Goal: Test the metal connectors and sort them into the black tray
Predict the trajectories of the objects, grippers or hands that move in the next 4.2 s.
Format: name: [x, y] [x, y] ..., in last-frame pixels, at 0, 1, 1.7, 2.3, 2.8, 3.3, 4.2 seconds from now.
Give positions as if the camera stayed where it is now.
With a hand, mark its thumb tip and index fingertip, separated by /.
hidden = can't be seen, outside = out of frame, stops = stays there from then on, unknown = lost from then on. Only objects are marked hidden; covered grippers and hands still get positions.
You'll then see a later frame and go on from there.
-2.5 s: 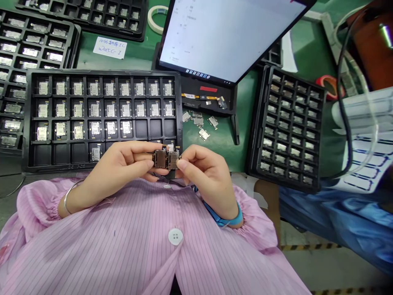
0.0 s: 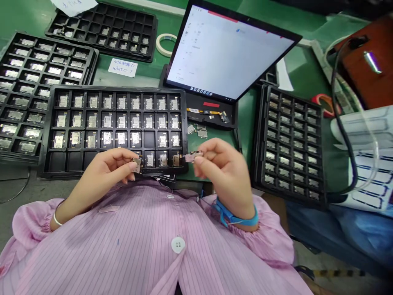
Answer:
small metal connector: [138, 165] [142, 162] [140, 164] [77, 160] [79, 160] [77, 161] [74, 162]
small metal connector: [192, 157] [156, 166] [153, 165] [107, 158] [110, 160] [107, 161] [107, 161]
left hand: [139, 164]/[139, 161] [149, 160]/[150, 167] [139, 155]/[154, 158] [72, 157]/[74, 145] [72, 158]/[71, 145] unknown
right hand: [192, 155]/[198, 156] [156, 163]/[166, 171] [150, 166]/[161, 172] [107, 162]/[112, 169] [108, 153]/[116, 158] [201, 134]/[211, 137] [202, 151]/[208, 149]

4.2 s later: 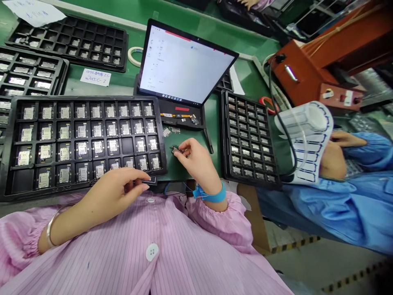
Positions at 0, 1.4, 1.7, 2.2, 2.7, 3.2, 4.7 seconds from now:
small metal connector: hidden [115, 184] [119, 171] [130, 174] [130, 175] [130, 175] [2, 165]
small metal connector: hidden hidden [155, 160] [140, 173] [141, 175] [142, 173] [129, 144]
left hand: [146, 184]/[150, 181] [117, 186]/[125, 184] [119, 170]/[127, 168] [130, 171]/[136, 165] [127, 173]/[136, 163] [126, 172]/[136, 162] [1, 163]/[2, 152]

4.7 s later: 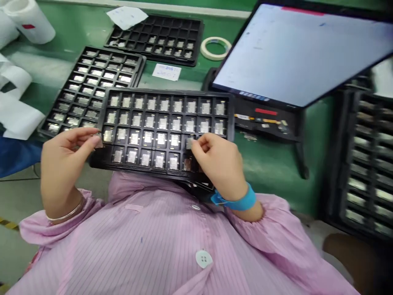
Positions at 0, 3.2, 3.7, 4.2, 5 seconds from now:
small metal connector: [250, 137] [256, 157] [266, 174] [285, 208] [292, 216]
right hand: [191, 141]/[197, 151] [249, 159]/[252, 152] [240, 200]/[241, 188] [304, 215]/[276, 212] [303, 219]/[290, 225]

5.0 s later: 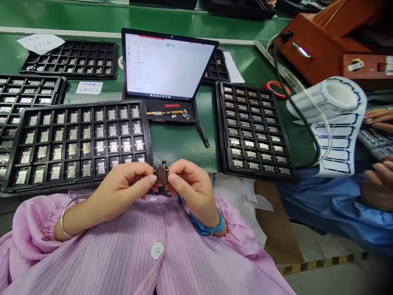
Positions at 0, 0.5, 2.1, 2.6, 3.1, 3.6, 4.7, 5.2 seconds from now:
black compartment tray: [80, 143] [80, 143] [80, 143] [80, 143] [80, 143] [79, 143] [89, 144] [89, 144]
small metal connector: hidden hidden hidden hidden hidden [93, 148] [103, 151] [98, 149]
small metal connector: hidden hidden hidden hidden hidden [104, 147] [112, 149] [120, 146]
right hand: [169, 174]/[171, 182] [167, 174]/[170, 181] [221, 67]/[226, 65] unknown

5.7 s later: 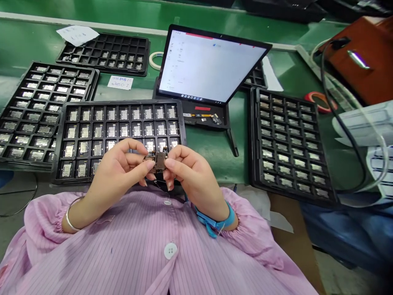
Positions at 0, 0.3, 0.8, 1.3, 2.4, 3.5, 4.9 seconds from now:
small metal connector: [150, 161] [156, 163] [159, 168] [155, 167] [149, 163] hidden hidden
small metal connector: [160, 161] [167, 163] [171, 167] [167, 166] [159, 162] hidden hidden
small metal connector: hidden hidden hidden hidden hidden [100, 143] [118, 162]
small metal connector: hidden hidden hidden hidden hidden [137, 146] [129, 161]
left hand: [157, 161]/[144, 154] [162, 162]/[156, 155] [156, 162]/[160, 159] [151, 161]/[156, 159] [144, 158]/[147, 156] [107, 141]/[108, 135] [118, 161]/[116, 153]
right hand: [164, 159]/[170, 165] [171, 163]/[179, 170] [174, 165]/[183, 172] [169, 163]/[178, 170] [162, 160]/[169, 167] [138, 142]/[141, 146] [129, 159]/[141, 163]

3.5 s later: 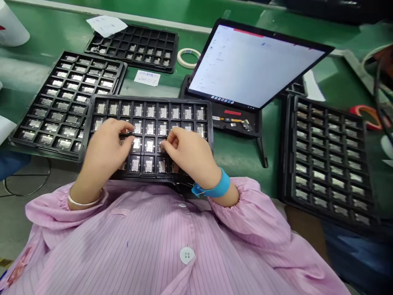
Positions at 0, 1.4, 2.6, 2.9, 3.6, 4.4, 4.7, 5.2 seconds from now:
small metal connector: [126, 139] [155, 164] [162, 169] [157, 168] [111, 144] hidden hidden hidden
small metal connector: [163, 147] [168, 164] [177, 169] [171, 167] [136, 146] hidden hidden hidden
small metal connector: hidden hidden hidden hidden hidden [109, 147] [109, 147] [128, 146]
left hand: [133, 138]/[134, 132] [155, 162]/[152, 154] [156, 166]/[160, 159] [151, 167]/[156, 160] [115, 140]/[118, 135] [99, 152]/[93, 145] [96, 154]/[92, 146] [93, 151]/[95, 148]
right hand: [164, 142]/[167, 147] [171, 162]/[179, 167] [178, 168]/[190, 175] [173, 165]/[183, 174] [139, 143]/[144, 150] [112, 146]/[110, 142] [113, 145]/[109, 141] [129, 143]/[123, 147]

